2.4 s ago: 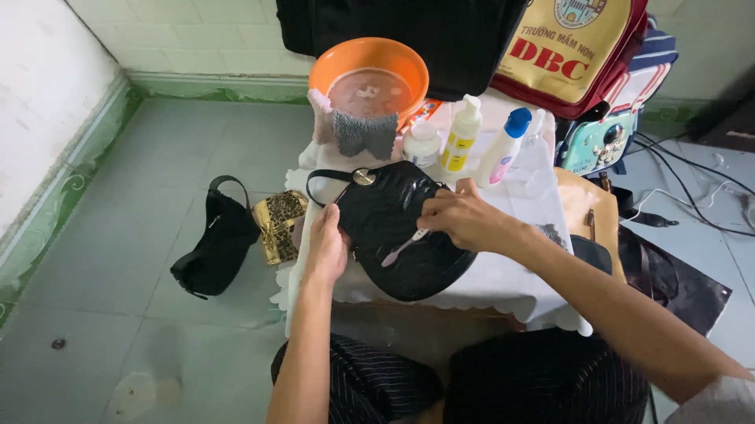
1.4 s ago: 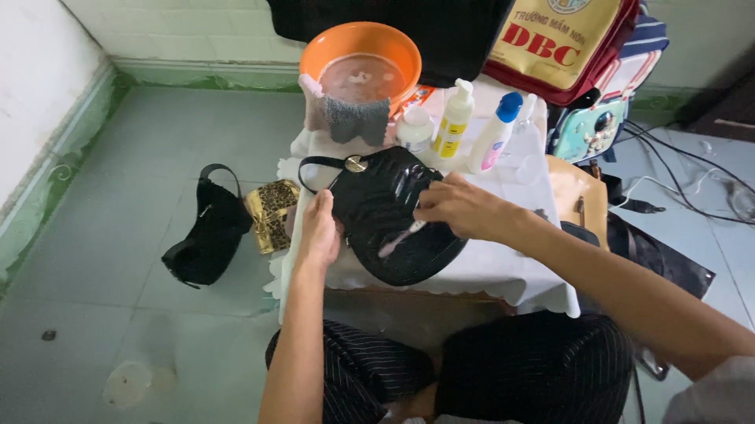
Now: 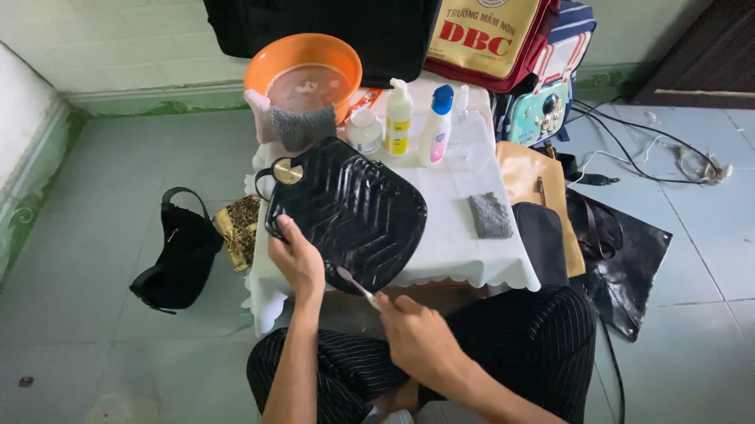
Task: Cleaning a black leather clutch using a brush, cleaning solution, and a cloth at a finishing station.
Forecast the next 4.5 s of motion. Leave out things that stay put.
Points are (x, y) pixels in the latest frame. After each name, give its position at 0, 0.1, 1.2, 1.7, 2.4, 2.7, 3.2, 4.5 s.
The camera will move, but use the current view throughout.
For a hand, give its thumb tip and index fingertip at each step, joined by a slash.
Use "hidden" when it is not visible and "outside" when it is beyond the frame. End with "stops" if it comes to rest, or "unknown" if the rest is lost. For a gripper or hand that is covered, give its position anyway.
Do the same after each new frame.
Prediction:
pink toothbrush: (368, 294) (377, 287) (363, 284) (393, 239) (337, 201) (327, 196) (322, 216) (329, 199)
left hand: (282, 221)/(297, 218) (272, 222)/(287, 216) (261, 211)/(272, 216) (266, 208)/(271, 212) (267, 212)/(281, 219) (268, 211)/(287, 225) (267, 211)/(287, 229) (267, 219)/(278, 213)
right hand: (392, 318)/(383, 295) (404, 311)/(392, 286) (394, 315)/(380, 284) (414, 268)/(400, 240) (354, 221)/(350, 203) (340, 207)/(339, 195) (341, 228)/(336, 214) (348, 211)/(339, 200)

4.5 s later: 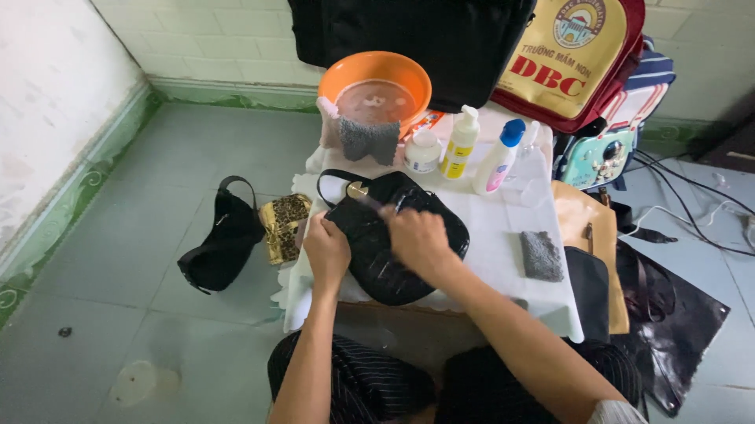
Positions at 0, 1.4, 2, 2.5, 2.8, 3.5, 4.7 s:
pink toothbrush: (381, 208) (401, 254) (387, 253) (403, 250) (421, 283) (445, 294) (456, 267)
right hand: (397, 224)/(390, 211) (425, 274)/(412, 263) (418, 254)/(401, 251) (440, 238)/(415, 243) (461, 271)/(436, 271) (459, 336)/(453, 298) (472, 312)/(460, 281)

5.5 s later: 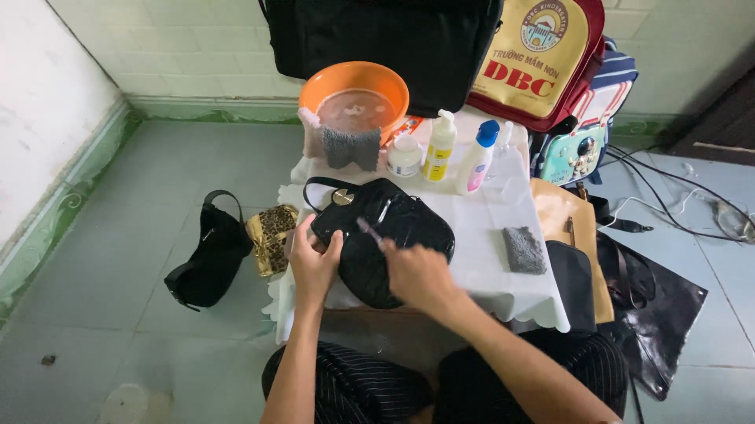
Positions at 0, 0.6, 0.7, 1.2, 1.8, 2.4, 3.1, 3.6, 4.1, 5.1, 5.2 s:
pink toothbrush: (380, 240) (387, 207) (378, 213) (387, 204) (391, 206) (347, 224) (361, 203) (377, 240) (374, 260) (389, 284) (381, 293)
right hand: (390, 253)/(394, 251) (396, 222)/(396, 214) (389, 231)/(385, 220) (394, 219)/(393, 211) (393, 220)/(402, 224) (356, 233)/(363, 230) (368, 215)/(367, 205) (393, 254)/(388, 246) (396, 284)/(386, 263) (411, 320)/(407, 280) (406, 317)/(397, 283)

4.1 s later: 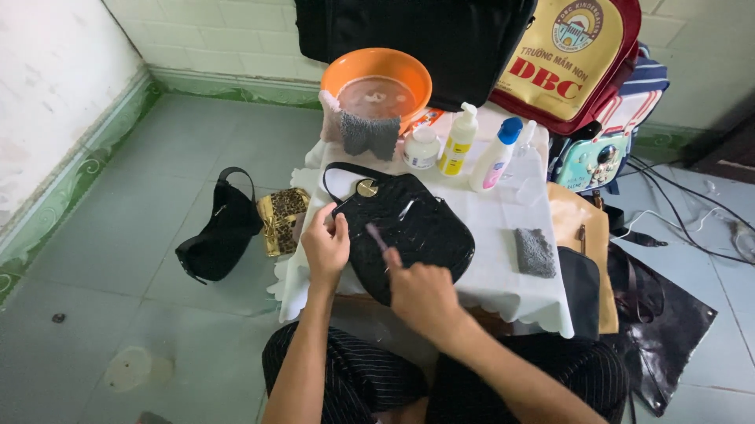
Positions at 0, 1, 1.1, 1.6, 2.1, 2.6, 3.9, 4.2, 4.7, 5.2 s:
pink toothbrush: (385, 249) (396, 274) (389, 282) (391, 281) (396, 303) (417, 306) (380, 299) (400, 315) (431, 297) (472, 282)
right hand: (404, 275)/(395, 253) (416, 311)/(416, 271) (411, 308)/(406, 274) (415, 311)/(407, 277) (418, 339)/(413, 300) (439, 341)/(431, 299) (396, 349)/(395, 305) (405, 396)/(414, 317) (433, 357)/(440, 296) (497, 315)/(489, 282)

